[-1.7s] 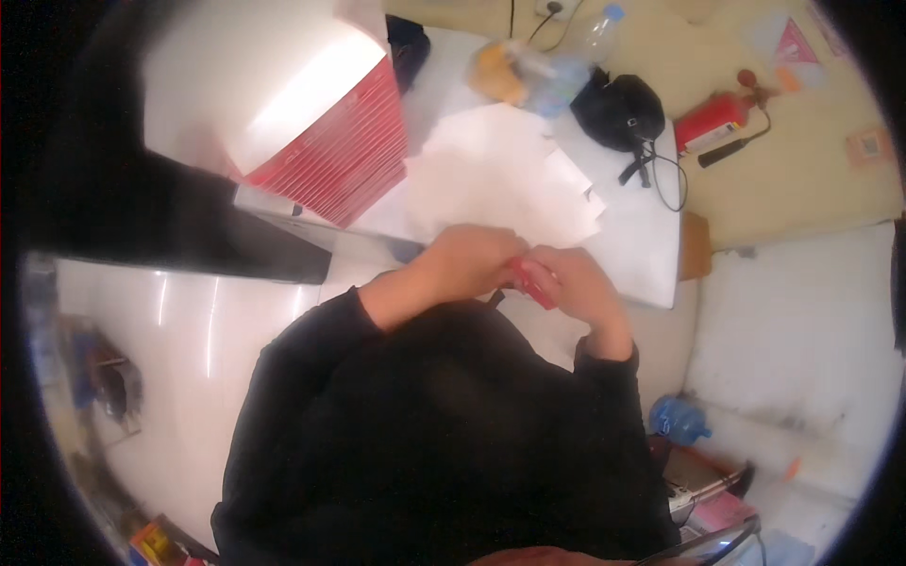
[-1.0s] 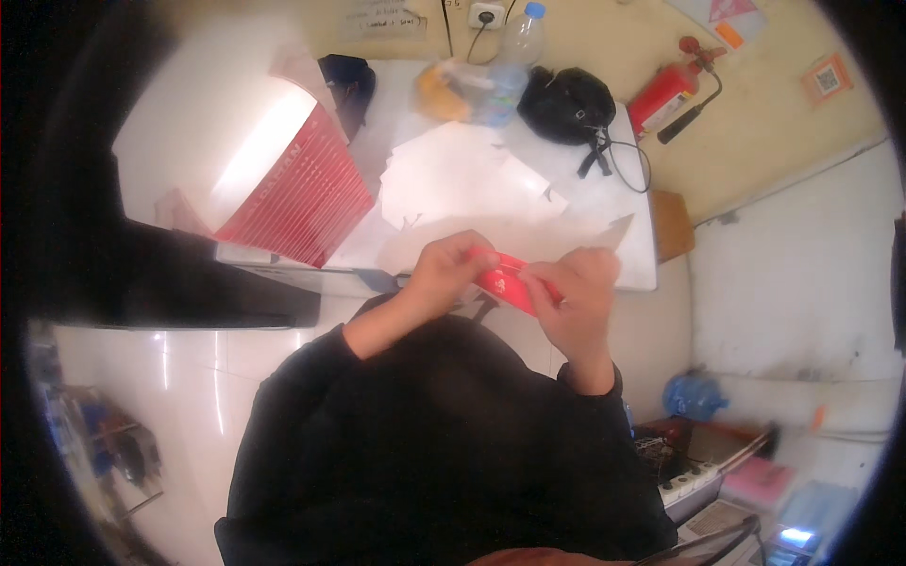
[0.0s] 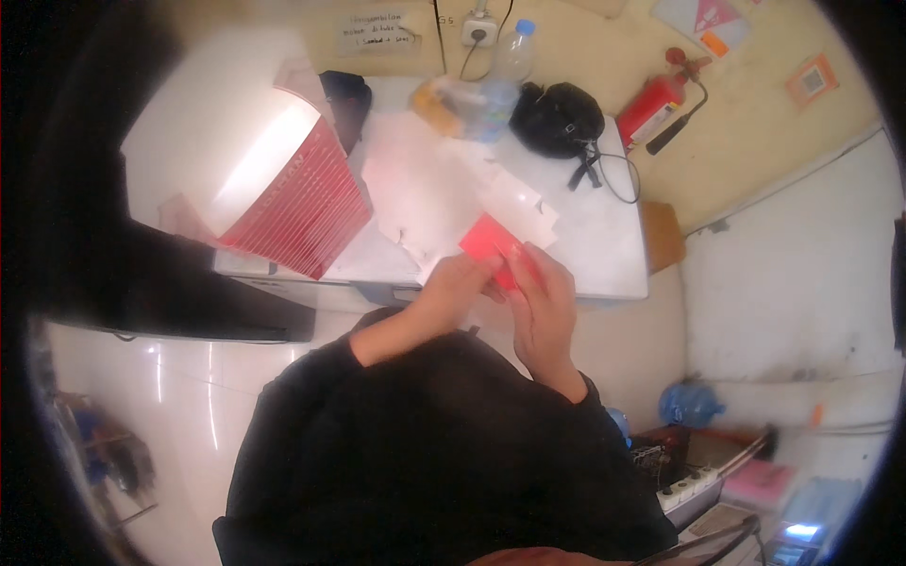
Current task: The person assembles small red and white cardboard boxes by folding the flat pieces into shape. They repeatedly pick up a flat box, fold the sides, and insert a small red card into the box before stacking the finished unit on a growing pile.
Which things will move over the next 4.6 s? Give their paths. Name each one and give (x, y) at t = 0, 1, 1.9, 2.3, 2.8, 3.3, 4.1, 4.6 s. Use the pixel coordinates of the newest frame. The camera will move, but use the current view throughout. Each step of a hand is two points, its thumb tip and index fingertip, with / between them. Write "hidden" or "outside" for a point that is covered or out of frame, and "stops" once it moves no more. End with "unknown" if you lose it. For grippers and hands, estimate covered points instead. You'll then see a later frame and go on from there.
red and white cardboard box: (474, 241) (474, 290) (467, 296) (468, 298) (449, 246) (275, 159) (212, 140) (223, 159)
left hand: (493, 261)/(501, 272) (476, 341)/(474, 329) (405, 273)/(398, 275) (412, 293)/(400, 284) (426, 330)/(389, 223) (342, 259)/(232, 149) (247, 243)/(238, 230) (251, 242)/(240, 242)
right hand: (506, 293)/(514, 256) (485, 318)/(493, 317) (521, 329)/(523, 286) (512, 314)/(519, 277) (518, 302)/(537, 217) (298, 270)/(349, 100) (225, 189)/(246, 177) (214, 234)/(241, 230)

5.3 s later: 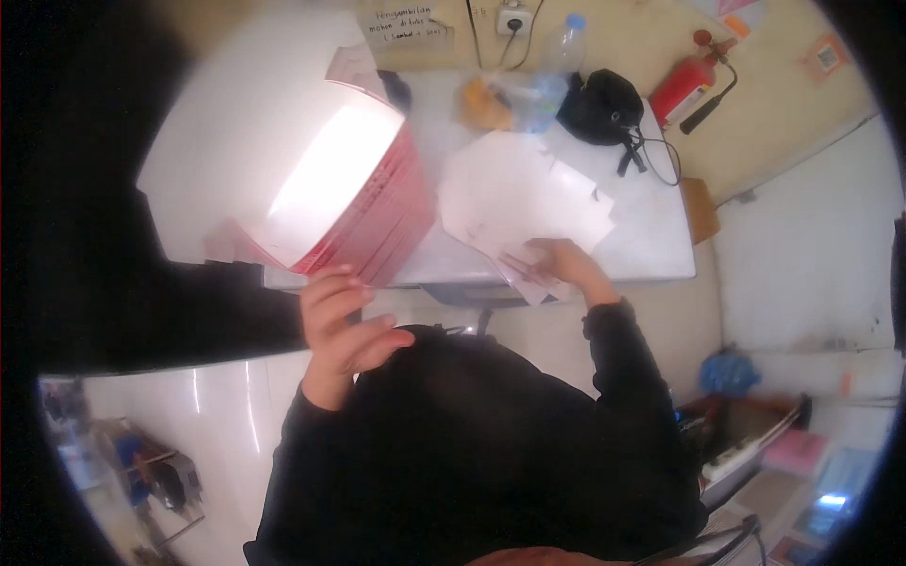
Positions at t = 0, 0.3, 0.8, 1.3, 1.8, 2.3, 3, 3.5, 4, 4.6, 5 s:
red and white cardboard box: (524, 205) (519, 215) (547, 253) (561, 263) (568, 242) (567, 231) (557, 281) (541, 245) (549, 299) (555, 269) (492, 183)
left hand: (415, 339)/(391, 320) (505, 320)/(497, 298) (545, 256)/(546, 261) (573, 279)/(577, 280) (546, 217)/(552, 202) (582, 243)/(592, 242) (553, 320)/(548, 308) (578, 311)/(586, 289) (479, 278)/(474, 282) (477, 281)/(487, 266) (451, 284)/(440, 216)
right hand: (535, 267)/(533, 246) (568, 234)/(562, 230) (641, 273)/(635, 253) (614, 264)/(614, 241) (649, 319)/(609, 285) (608, 273)/(611, 238) (577, 293)/(576, 290) (576, 289)/(591, 253) (607, 326)/(590, 277) (648, 248)/(619, 215) (446, 299)/(440, 251)

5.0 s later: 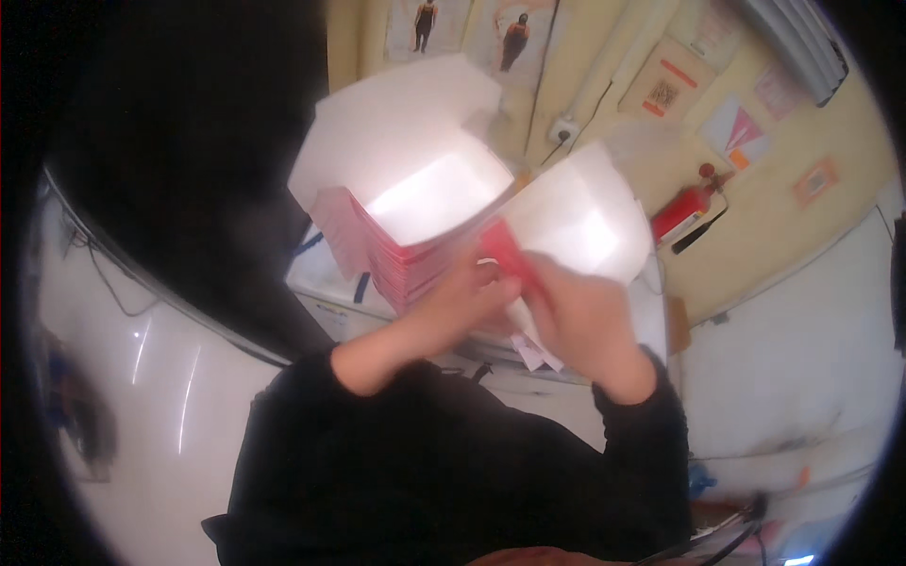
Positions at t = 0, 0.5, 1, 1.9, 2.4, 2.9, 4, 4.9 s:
red and white cardboard box: (566, 233) (414, 127) (422, 157) (399, 110) (398, 110) (397, 116) (397, 113) (399, 125)
stack of nested red boxes: (411, 262) (411, 262) (393, 292) (397, 219) (400, 218) (404, 220) (412, 223) (418, 221)
left hand: (524, 291)/(516, 251) (389, 253)/(389, 241) (389, 251)/(387, 244) (332, 188)/(321, 176) (332, 188)/(321, 177) (334, 191)/(325, 180) (334, 192)/(324, 185) (342, 201)/(332, 194)
right hand: (518, 301)/(521, 269) (403, 175)/(404, 156) (357, 212)/(381, 220) (462, 309)/(455, 297) (460, 304)/(455, 292) (465, 302)/(457, 286) (463, 282)/(459, 268) (467, 262)/(462, 247)

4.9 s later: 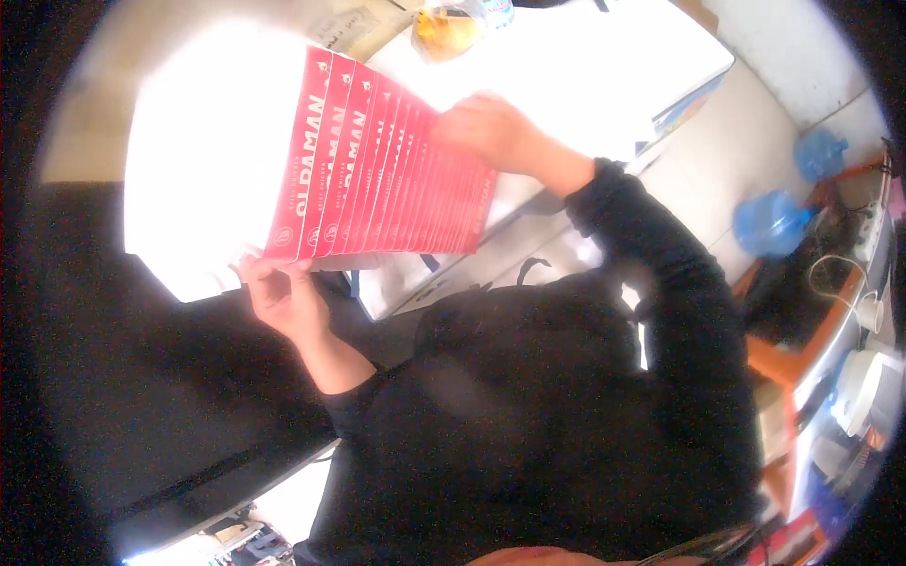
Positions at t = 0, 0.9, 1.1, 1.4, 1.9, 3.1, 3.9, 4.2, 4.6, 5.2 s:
red and white cardboard box: (248, 156) (255, 160) (257, 163) (259, 162) (269, 160) (271, 172) stops
red and white cardboard box: hidden hidden hidden hidden hidden (539, 93) (564, 108) (608, 87) (609, 82) (591, 64)
stack of nested red boxes: (379, 170) (388, 171) (390, 173) (391, 173) (396, 175) (393, 191) stops
left hand: (299, 254)/(287, 261) (312, 249)/(299, 260) (316, 251)/(301, 264) (315, 251)/(302, 264) (321, 256)/(309, 263) (350, 365)/(291, 360) (615, 110)/(597, 93) (589, 64)/(594, 68) (614, 69)/(619, 72) (585, 32)/(589, 27)
right hand: (461, 143)/(440, 139) (440, 130)/(418, 124) (431, 125)/(406, 119) (421, 119)/(396, 111) (415, 108)/(388, 107) (587, 147)/(572, 124) (633, 98)/(622, 93) (665, 34)/(665, 22) (656, 33)/(648, 8) (725, 81)/(679, 67)

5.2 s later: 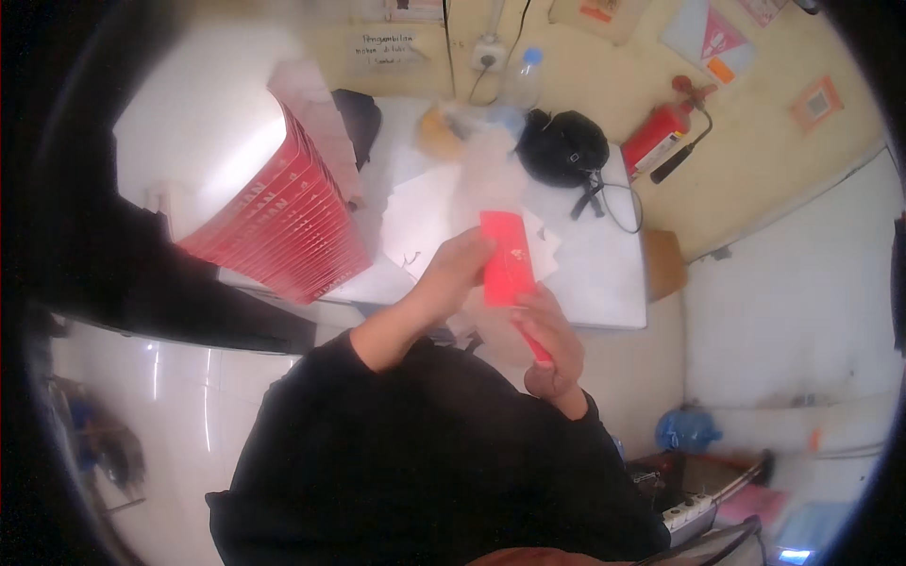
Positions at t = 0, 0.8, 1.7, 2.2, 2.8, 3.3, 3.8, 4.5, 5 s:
red and white cardboard box: (498, 255) (526, 294) (502, 279) (453, 340) (426, 350) (418, 218) (191, 73) (255, 134) (270, 141)
stack of nested red boxes: (283, 219) (283, 219) (283, 219) (283, 219) (283, 219) (283, 219) (283, 219) (283, 219) (298, 257)
left hand: (490, 238)/(507, 234) (506, 309)/(508, 293) (461, 261)/(466, 235) (399, 318)/(389, 319) (362, 310)/(351, 308) (272, 237)/(335, 225) (212, 235)/(205, 217) (228, 248)/(218, 239) (242, 275)/(212, 256)
right hand: (533, 358)/(512, 321) (580, 269)/(582, 245) (536, 338)/(556, 302) (499, 379)/(519, 334) (458, 383)/(486, 346) (273, 332)/(316, 217) (82, 161)/(118, 137) (196, 224)/(220, 227) (293, 79)/(335, 98)

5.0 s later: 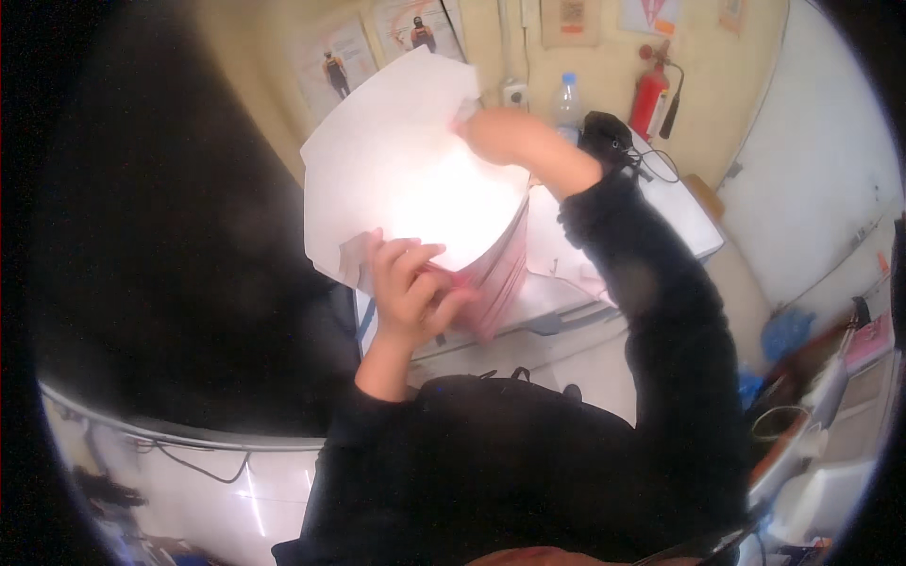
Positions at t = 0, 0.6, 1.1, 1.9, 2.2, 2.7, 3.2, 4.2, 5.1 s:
red and white cardboard box: (425, 191) (422, 214) (440, 209) stops
red and white cardboard box: hidden hidden (576, 230) (575, 240) (572, 247) (600, 245) (631, 246) (643, 214) (650, 224)
left hand: (475, 298)/(437, 291) (454, 302)/(434, 294) (451, 298)/(418, 279) (619, 297)/(616, 273) (609, 303)/(604, 291) (615, 263)/(608, 256) (623, 241)/(623, 243) (640, 220)/(645, 219) (648, 262)/(634, 249)
right hand: (452, 125)/(479, 140) (458, 155)/(475, 169) (571, 262)/(568, 248) (600, 277)/(600, 279) (593, 270)/(596, 272) (633, 255)/(632, 254) (653, 234)/(653, 230) (677, 243)/(674, 221) (670, 226)/(669, 224)

